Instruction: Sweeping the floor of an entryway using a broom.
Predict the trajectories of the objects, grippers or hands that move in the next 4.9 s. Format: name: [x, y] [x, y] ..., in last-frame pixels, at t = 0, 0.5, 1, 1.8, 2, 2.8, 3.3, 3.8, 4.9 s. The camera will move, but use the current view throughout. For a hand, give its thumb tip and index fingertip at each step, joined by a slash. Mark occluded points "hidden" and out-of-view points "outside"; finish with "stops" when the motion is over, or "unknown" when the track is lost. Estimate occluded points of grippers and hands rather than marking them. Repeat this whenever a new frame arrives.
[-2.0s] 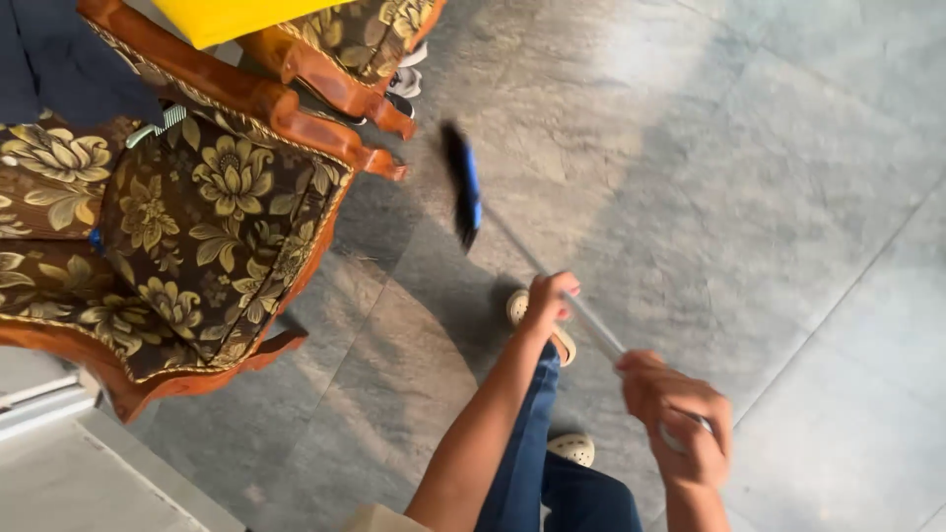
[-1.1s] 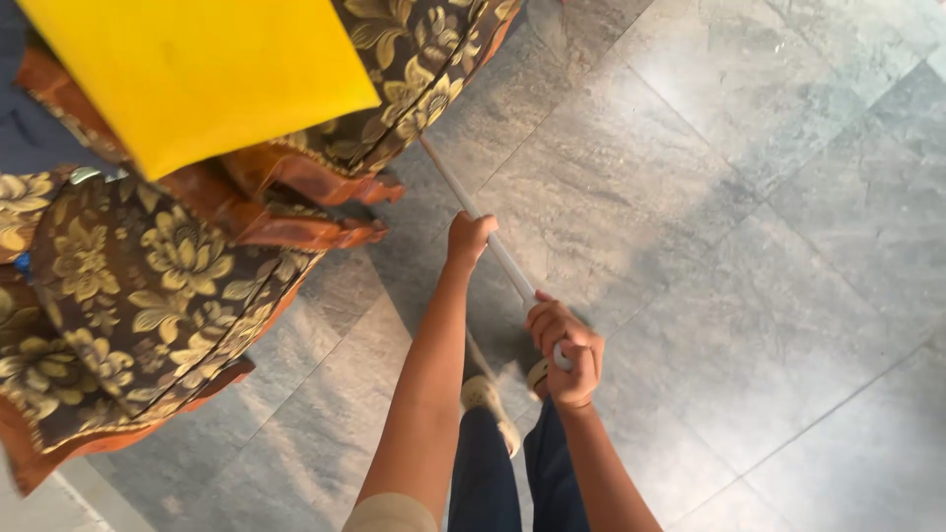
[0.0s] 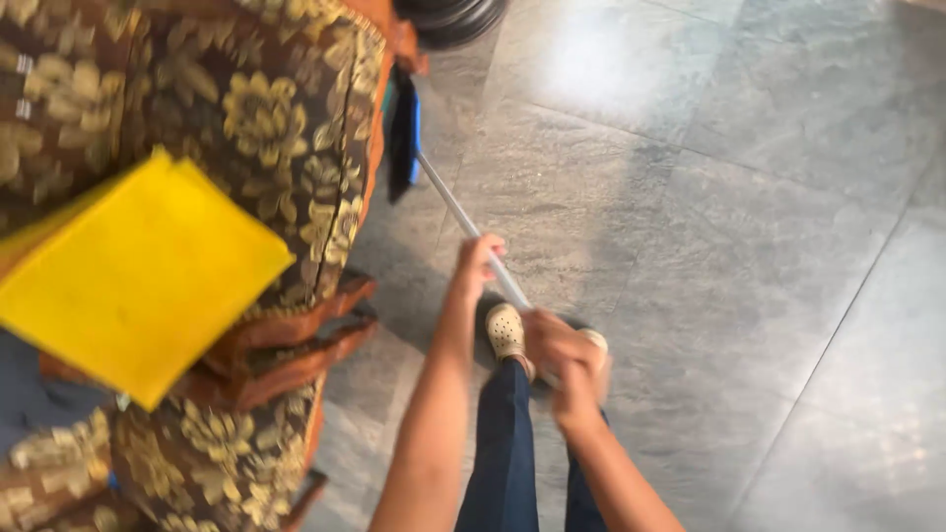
blue broom with white handle: [473, 233] [500, 204] [550, 135] [624, 232] [604, 280] [876, 354] [801, 459] outside [817, 336]
left hand: [506, 237]/[506, 242] [534, 215]/[531, 224] [585, 156]/[582, 173] [643, 247]/[639, 265] [614, 280]/[613, 293] [824, 321]/[817, 335] [760, 431]/[752, 450] [926, 426]/[907, 445] [726, 331]/[715, 341]
right hand: [554, 356]/[546, 367] [614, 386]/[594, 388] [596, 301]/[598, 324] [738, 469]/[723, 482] outside outside outside outside outside

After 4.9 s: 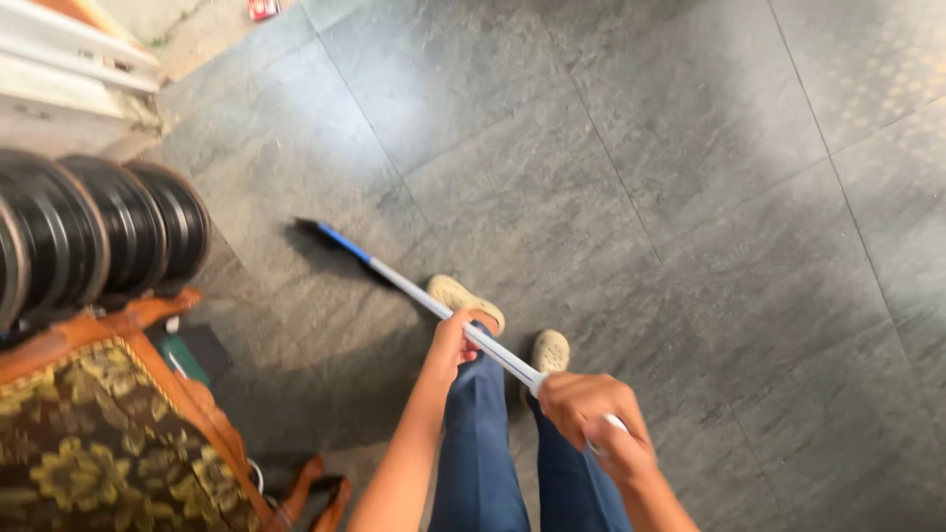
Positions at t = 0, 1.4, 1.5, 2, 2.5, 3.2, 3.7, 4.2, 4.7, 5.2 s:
blue broom with white handle: [449, 316] [155, 65] [130, 19] outside outside outside outside outside outside outside
left hand: [479, 312]/[483, 322] [268, 87]/[281, 90] [254, 43]/[271, 50] [125, 67]/[142, 76] [41, 95]/[55, 104] outside/[20, 95] [66, 84]/[80, 92] [55, 110]/[76, 115] [109, 107]/[123, 130] outside
right hand: [599, 439]/[598, 444] outside/[80, 54] outside outside outside outside outside outside outside outside

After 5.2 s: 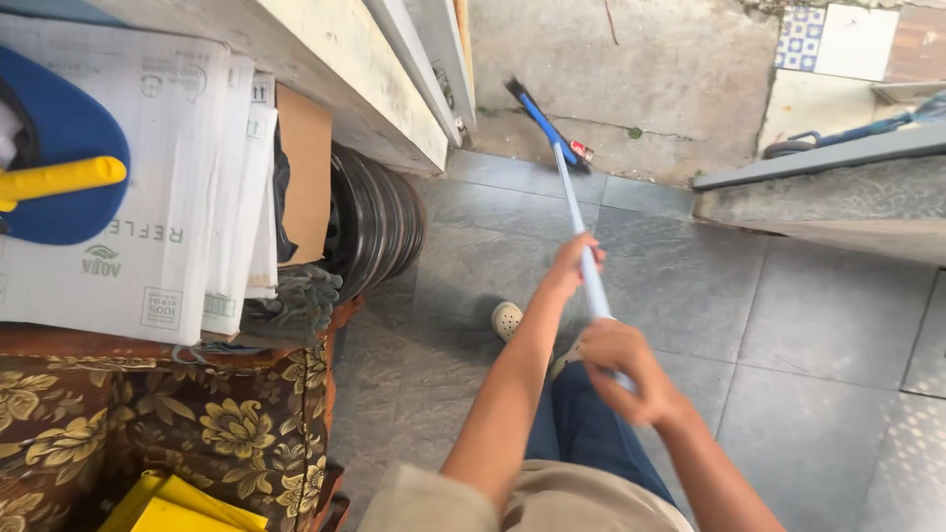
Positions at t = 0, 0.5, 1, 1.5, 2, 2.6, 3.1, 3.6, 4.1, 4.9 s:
blue broom with white handle: [579, 233] [592, 289] [664, 252] [597, 170] [726, 107] [789, 131] [647, 60] [785, 88] [791, 156] [801, 390]
small red and white packet: [581, 152] [581, 152] [581, 152] [581, 152] [581, 152] [769, 100] [810, 82] [810, 82] [810, 82] hidden
left hand: [593, 237]/[595, 245] [598, 289]/[598, 300] [661, 250]/[656, 264] [588, 186]/[583, 198] [695, 151]/[690, 160] [747, 179]/[743, 187] [612, 110]/[607, 118] [736, 143]/[729, 158] [742, 192]/[739, 203] [754, 389]/[749, 398]
right hand: [603, 389]/[617, 375] [690, 397]/[691, 398] [791, 441]/[775, 439] [692, 249]/[682, 260] [790, 181]/[800, 184] [804, 185]/[816, 185] [770, 100]/[762, 116] [871, 157]/[871, 166] [814, 225]/[828, 228] outside

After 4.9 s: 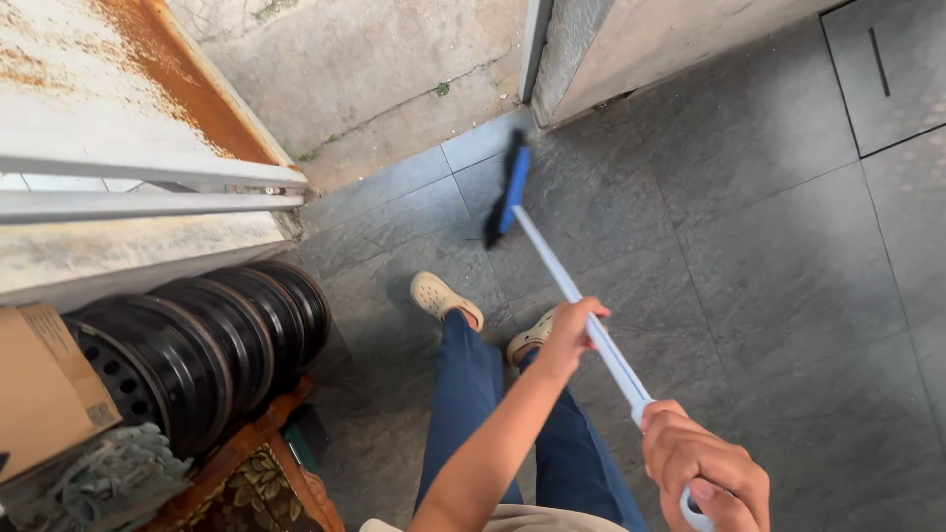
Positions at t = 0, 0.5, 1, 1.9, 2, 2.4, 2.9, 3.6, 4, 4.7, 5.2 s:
blue broom with white handle: [576, 300] [499, 255] [577, 314] [613, 361] [613, 375] [501, 332] [495, 301] [490, 290] [488, 275] [454, 329] [598, 338]
left hand: [595, 302]/[598, 312] [509, 239]/[510, 249] [593, 302]/[589, 310] [627, 349]/[621, 362] [626, 360]/[622, 372] [522, 303]/[529, 318] [519, 284]/[522, 291] [516, 271]/[514, 269] [510, 254]/[514, 259] [475, 304]/[467, 308] [620, 324]/[617, 334]
right hand: [693, 486]/[675, 490] [612, 395]/[600, 398] [693, 477]/[673, 476] outside outside outside [511, 428]/[505, 436] [530, 466]/[528, 464] [511, 453]/[514, 451] outside [710, 519]/[680, 525]

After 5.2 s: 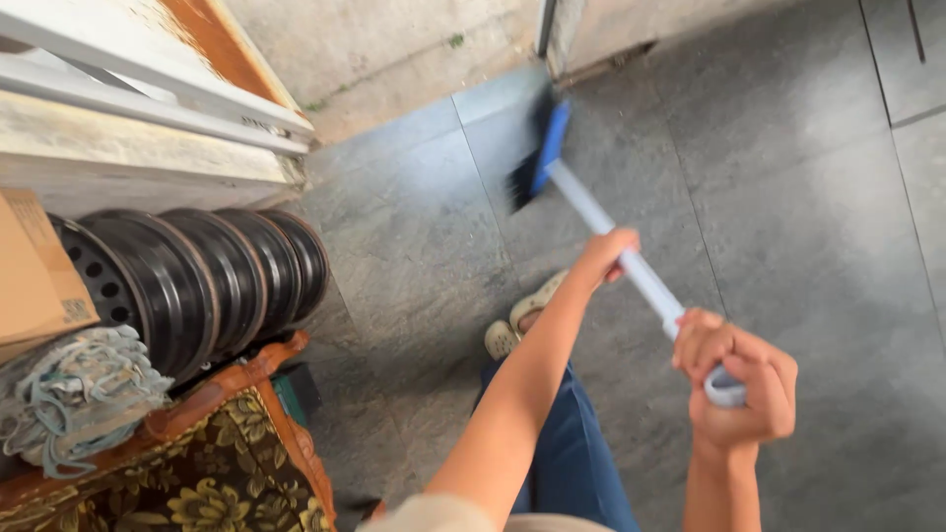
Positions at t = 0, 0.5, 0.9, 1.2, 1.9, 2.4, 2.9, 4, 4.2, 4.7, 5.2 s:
blue broom with white handle: [609, 233] [555, 334] [579, 330] outside [777, 221] outside outside outside outside outside outside
left hand: [631, 245]/[627, 259] [565, 323]/[565, 332] [573, 331]/[570, 337] [892, 305]/[887, 318] [706, 235]/[700, 240] outside [931, 108]/[917, 119] outside outside outside outside
right hand: [735, 370]/[699, 387] outside/[737, 524] [749, 415]/[739, 424] outside outside outside outside outside outside outside outside

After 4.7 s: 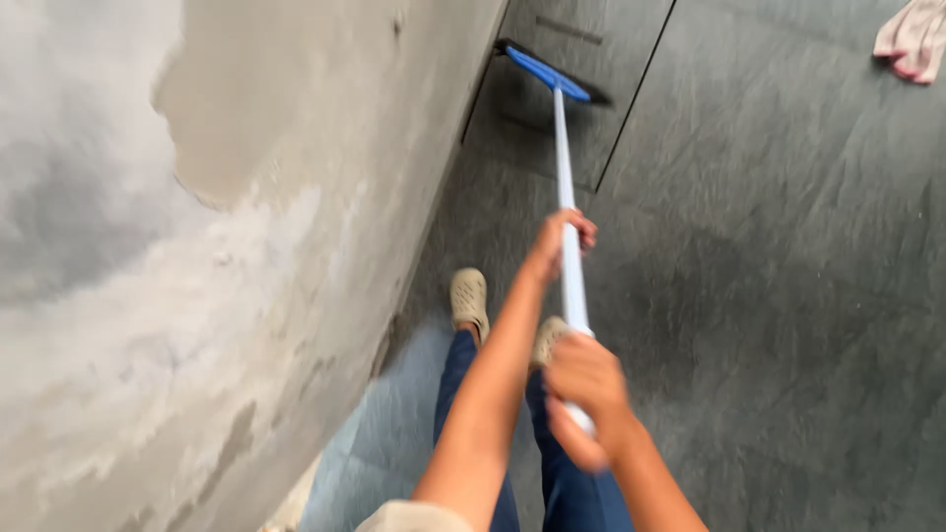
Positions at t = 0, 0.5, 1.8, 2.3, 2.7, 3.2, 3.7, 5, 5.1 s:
blue broom with white handle: [568, 211] [512, 286] outside outside [560, 237] outside [819, 404] outside outside
left hand: [579, 210]/[580, 219] [531, 316]/[531, 305] outside outside [531, 296]/[533, 286] outside [708, 402]/[708, 389] outside outside
right hand: [564, 421]/[578, 403] [484, 473]/[500, 459] outside outside [497, 398]/[493, 415] outside outside outside outside

